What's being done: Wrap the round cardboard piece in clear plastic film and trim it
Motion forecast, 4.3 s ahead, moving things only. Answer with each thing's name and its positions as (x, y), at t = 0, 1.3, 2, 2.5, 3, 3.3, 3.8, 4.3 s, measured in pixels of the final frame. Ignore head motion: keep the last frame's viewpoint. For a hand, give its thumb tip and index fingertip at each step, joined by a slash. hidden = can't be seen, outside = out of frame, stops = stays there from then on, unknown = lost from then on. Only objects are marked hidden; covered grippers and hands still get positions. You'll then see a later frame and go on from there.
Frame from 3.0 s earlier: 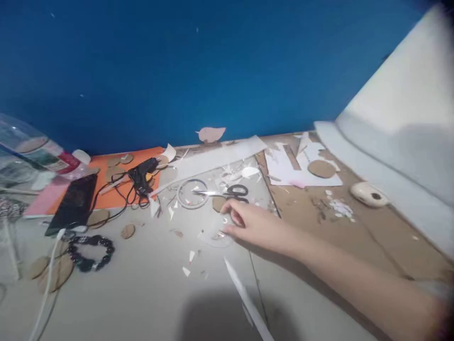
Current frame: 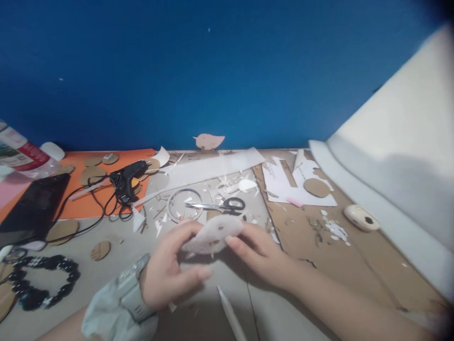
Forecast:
translucent white bird-shaped cutout: (214, 235) (223, 233) (223, 252) (215, 256) (220, 245) (204, 224) (189, 209) (191, 208)
white marker with pink end: (233, 319) (233, 319) (233, 319) (233, 319) (233, 319) (233, 319) (231, 314) (207, 268)
left hand: (217, 261)/(214, 242) (178, 218)/(192, 217) (222, 250)/(220, 256) (208, 243)/(197, 210) (222, 249)/(226, 255) (209, 226)/(213, 231) (192, 210)/(197, 212) (188, 208)/(198, 208)
right hand: (226, 239)/(216, 242) (242, 238)/(239, 237) (226, 237)/(226, 228) (230, 245)/(227, 241) (237, 234)/(231, 226) (233, 229)/(226, 220) (233, 324)/(238, 295) (214, 276)/(217, 272)

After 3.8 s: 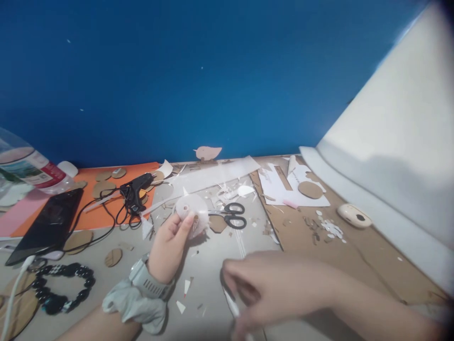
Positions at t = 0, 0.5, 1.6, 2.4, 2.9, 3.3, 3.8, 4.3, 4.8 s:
translucent white bird-shaped cutout: (193, 215) (195, 214) (211, 226) stops
white marker with pink end: (236, 312) (211, 271) (252, 246) (252, 246) (252, 246) (250, 252) (251, 253) (252, 249) (254, 249)
left hand: (196, 215)/(200, 218) (192, 214)/(201, 215) (206, 223)/(206, 239) (206, 225)/(207, 240) stops
right hand: (237, 317)/(241, 292) (219, 276)/(221, 273) (232, 236)/(224, 238) (229, 238)/(221, 241) (229, 235)/(222, 239) (229, 237)/(223, 241) (229, 237)/(222, 242) (230, 237)/(223, 242) (230, 240)/(221, 243)

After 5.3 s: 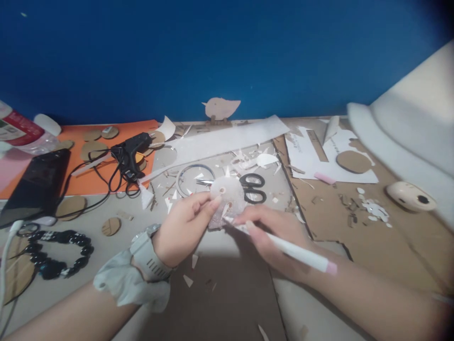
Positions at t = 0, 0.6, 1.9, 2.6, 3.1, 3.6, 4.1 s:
white marker with pink end: (282, 245) (282, 249) (294, 236) (286, 247) (286, 245) (285, 242) (286, 245)

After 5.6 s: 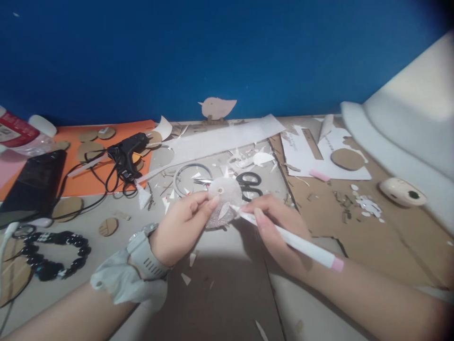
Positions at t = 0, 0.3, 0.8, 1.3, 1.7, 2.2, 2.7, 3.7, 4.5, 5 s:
white marker with pink end: (287, 236) (284, 246) (283, 244) (284, 242) (279, 250) (280, 248) (282, 241) (284, 237) (279, 247) (280, 247)
right hand: (253, 215)/(241, 216) (253, 215)/(241, 218) (252, 216)/(241, 217) (249, 219)/(236, 220) (248, 222)/(235, 225) (247, 223)/(234, 227) (247, 223)/(234, 225) (250, 221)/(238, 222) (250, 220)/(238, 225) (252, 215)/(241, 222)

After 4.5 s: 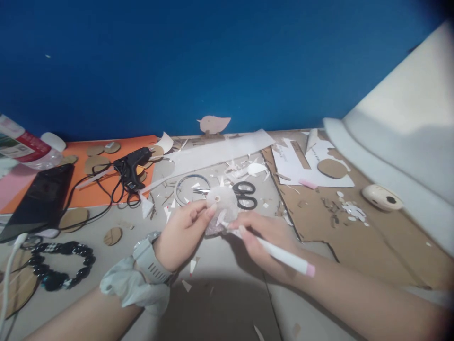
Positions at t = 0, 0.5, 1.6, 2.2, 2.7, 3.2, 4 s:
translucent white bird-shaped cutout: (221, 209) (221, 210) (221, 209) (222, 209) (222, 210) (222, 212) (214, 202)
white marker with pink end: (271, 249) (272, 249) (274, 245) (281, 235) (276, 239) (274, 240) (263, 241)
left hand: (216, 206)/(214, 221) (216, 206)/(218, 218) (216, 207)/(218, 219) (216, 207)/(220, 218) (217, 209)/(219, 220) (217, 208)/(221, 220) (209, 199)/(215, 209)
right hand: (244, 225)/(234, 231) (246, 221)/(236, 228) (247, 221)/(237, 228) (248, 216)/(241, 222) (248, 216)/(240, 222) (247, 217)/(240, 222) (239, 224)/(233, 224)

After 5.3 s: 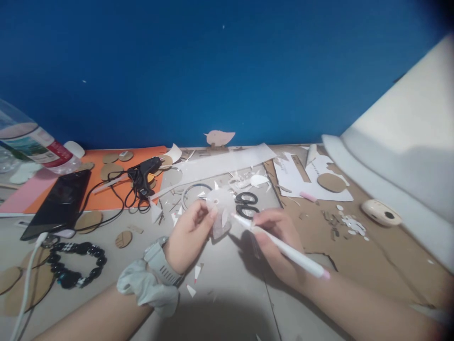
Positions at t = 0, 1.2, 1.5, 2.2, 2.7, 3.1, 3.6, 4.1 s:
translucent white bird-shaped cutout: (221, 211) (229, 243) stops
white marker with pink end: (281, 246) (271, 265) (271, 272) (273, 276) stops
black-handled scissors: (242, 204) (242, 204) (242, 204) (237, 202) (242, 180) (209, 230) (229, 206) (224, 210)
thin roll of tape: (198, 198) (198, 200) (198, 202) (196, 201) (189, 190) (217, 199) (210, 201) (211, 202)
left hand: (217, 211)/(216, 218) (204, 216)/(202, 215) (207, 214)/(203, 215) (203, 212)/(207, 201) (197, 201)/(200, 194) (219, 228)/(232, 229) (215, 218)/(222, 215) (211, 217)/(213, 231)
right hand: (256, 229)/(255, 225) (286, 287)/(260, 252) (283, 277)/(263, 256) (256, 203)/(254, 205) (251, 196)/(242, 185) (235, 229)/(220, 212) (238, 226)/(221, 206) (244, 230)/(237, 202)

